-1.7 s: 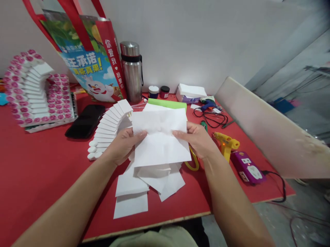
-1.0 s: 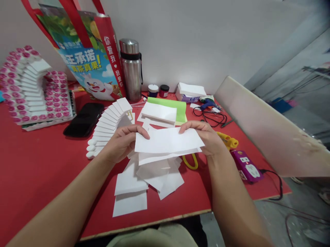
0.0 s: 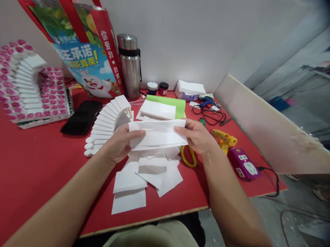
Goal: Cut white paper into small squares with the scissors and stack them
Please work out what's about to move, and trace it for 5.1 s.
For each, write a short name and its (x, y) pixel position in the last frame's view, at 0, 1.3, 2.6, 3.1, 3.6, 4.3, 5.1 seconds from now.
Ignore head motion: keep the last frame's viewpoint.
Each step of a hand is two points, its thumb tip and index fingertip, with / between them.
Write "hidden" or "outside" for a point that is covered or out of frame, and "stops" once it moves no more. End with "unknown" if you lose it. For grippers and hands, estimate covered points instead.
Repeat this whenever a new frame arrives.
white paper sheet: (158, 134) (156, 130) (165, 136) (164, 141) (154, 146) (155, 135) (151, 131)
yellow and red handled scissors: (188, 152) (188, 152) (188, 152) (188, 152) (188, 152) (189, 144) (206, 150)
left hand: (148, 132)/(148, 128) (147, 129)/(145, 134) (145, 141)/(154, 143) (154, 157)/(162, 147) (161, 148)/(163, 153) (158, 142)/(159, 145) (155, 136)/(156, 139)
right hand: (174, 129)/(174, 124) (172, 130)/(170, 128) (190, 121)/(185, 126) (176, 129)/(177, 122) (165, 132)/(163, 127) (185, 134)/(189, 132) (203, 165)/(196, 147)

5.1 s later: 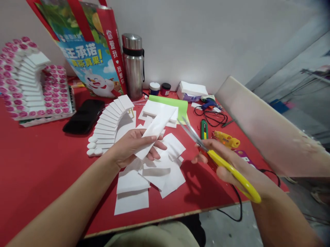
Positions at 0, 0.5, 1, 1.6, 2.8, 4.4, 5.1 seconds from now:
white paper sheet: (155, 132) (161, 137) (161, 138) (160, 140) hidden hidden hidden
white paper sheet: hidden hidden hidden hidden (163, 112) (151, 108) (158, 133)
yellow and red handled scissors: (211, 152) (191, 162) (190, 161) (188, 160) (192, 143) (199, 157) (199, 157)
left hand: (160, 137)/(160, 140) (166, 143)/(167, 147) (167, 143)/(167, 150) (167, 144)/(166, 150) (152, 131)/(158, 116) unknown
right hand: (209, 167)/(201, 148) (187, 177)/(179, 159) (184, 175)/(179, 159) (180, 173)/(180, 160) (193, 144)/(197, 145) (175, 122)/(180, 122) (175, 127)/(175, 115)

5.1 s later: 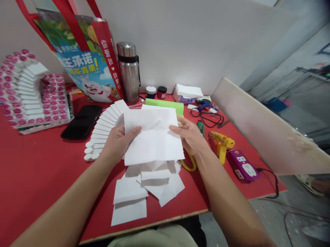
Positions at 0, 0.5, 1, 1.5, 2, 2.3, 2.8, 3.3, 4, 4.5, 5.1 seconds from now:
white paper sheet: (153, 136) (157, 133) (159, 143) (162, 144) (155, 139) (155, 136) (158, 137) (161, 142) (159, 144) (154, 149) (148, 140)
yellow and red handled scissors: (189, 158) (189, 158) (189, 158) (189, 158) (189, 158) (189, 158) (189, 158) (189, 158) (189, 158) (189, 158) (187, 147)
left hand: (142, 128)/(142, 125) (143, 132)/(142, 125) (140, 133)/(140, 129) (140, 133)/(141, 138) (146, 133)/(143, 133) (143, 128)/(141, 127) (149, 141)/(149, 140) (144, 145)/(149, 143) (151, 155)/(155, 136) (158, 157)/(155, 160) (155, 145)/(154, 148)
right hand: (168, 129)/(169, 118) (171, 130)/(170, 127) (176, 129)/(174, 127) (182, 124)/(176, 129) (171, 134)/(172, 129) (167, 132)/(164, 127) (174, 136)/(171, 133) (181, 139)/(179, 138) (175, 135)/(174, 130) (173, 131)/(171, 125) (191, 156)/(191, 146)

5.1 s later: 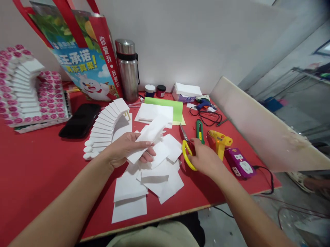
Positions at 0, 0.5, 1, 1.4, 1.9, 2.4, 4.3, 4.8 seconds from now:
white paper sheet: (148, 139) (154, 138) (156, 144) (156, 144) (155, 145) (141, 152) hidden hidden
yellow and red handled scissors: (187, 145) (186, 153) (185, 168) (184, 167) (184, 167) (200, 162) (186, 140) (186, 139)
left hand: (155, 143)/(154, 146) (160, 144)/(159, 148) (163, 148)/(162, 152) (164, 149)/(162, 154) (163, 150)/(162, 155) (152, 139)/(157, 145) unknown

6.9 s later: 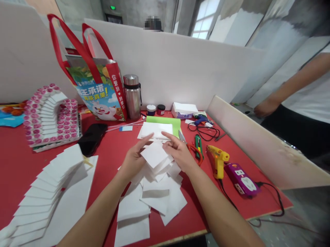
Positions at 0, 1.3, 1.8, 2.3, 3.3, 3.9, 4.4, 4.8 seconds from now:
stack of cut white paper pieces: (155, 155) (135, 146) (140, 142) (150, 155) (141, 149) (149, 152) (151, 155) (151, 159)
small white paper piece: hidden (171, 130) (155, 143) (157, 156) hidden hidden hidden hidden
left hand: (155, 153)/(151, 135) (134, 139)/(142, 136) (149, 144)/(150, 144) (147, 146)/(158, 146) (147, 145)/(151, 141) (147, 143)/(152, 141) (146, 144)/(161, 143) (145, 141)/(158, 144)
right hand: (164, 144)/(163, 131) (165, 139)/(167, 139) (153, 149)/(154, 155) (170, 150)/(169, 146) (151, 157)/(156, 158) (155, 154)/(156, 141) (155, 154)/(159, 131) (156, 156)/(149, 148)

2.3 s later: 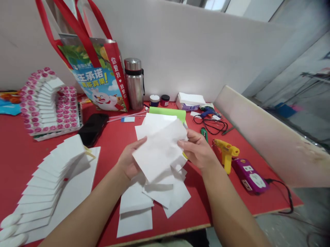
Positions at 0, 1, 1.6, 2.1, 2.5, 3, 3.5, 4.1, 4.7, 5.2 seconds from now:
stack of cut white paper pieces: (154, 148) (143, 141) (151, 145) (153, 147) (153, 152) (152, 152) (137, 141) (137, 139) (148, 152) (149, 157)
small white paper piece: hidden hidden hidden hidden hidden (160, 180) (159, 178) (174, 132) (180, 125) (151, 143)
left hand: (150, 138)/(162, 138) (151, 137)/(154, 133) (151, 134)/(155, 133) (149, 136)/(165, 135) (148, 133)/(162, 137) (153, 139)/(161, 138) (134, 126)/(147, 123) (135, 127)/(147, 125) (149, 137)/(162, 140) (152, 144)/(165, 142)
right hand: (176, 142)/(174, 138) (154, 150)/(160, 151) (159, 147)/(160, 133) (159, 147)/(163, 123) (160, 148)/(152, 140) (159, 149)/(151, 140) (167, 188)/(158, 175) (185, 129)/(185, 131) (186, 128)/(190, 128) (159, 158)/(157, 160)

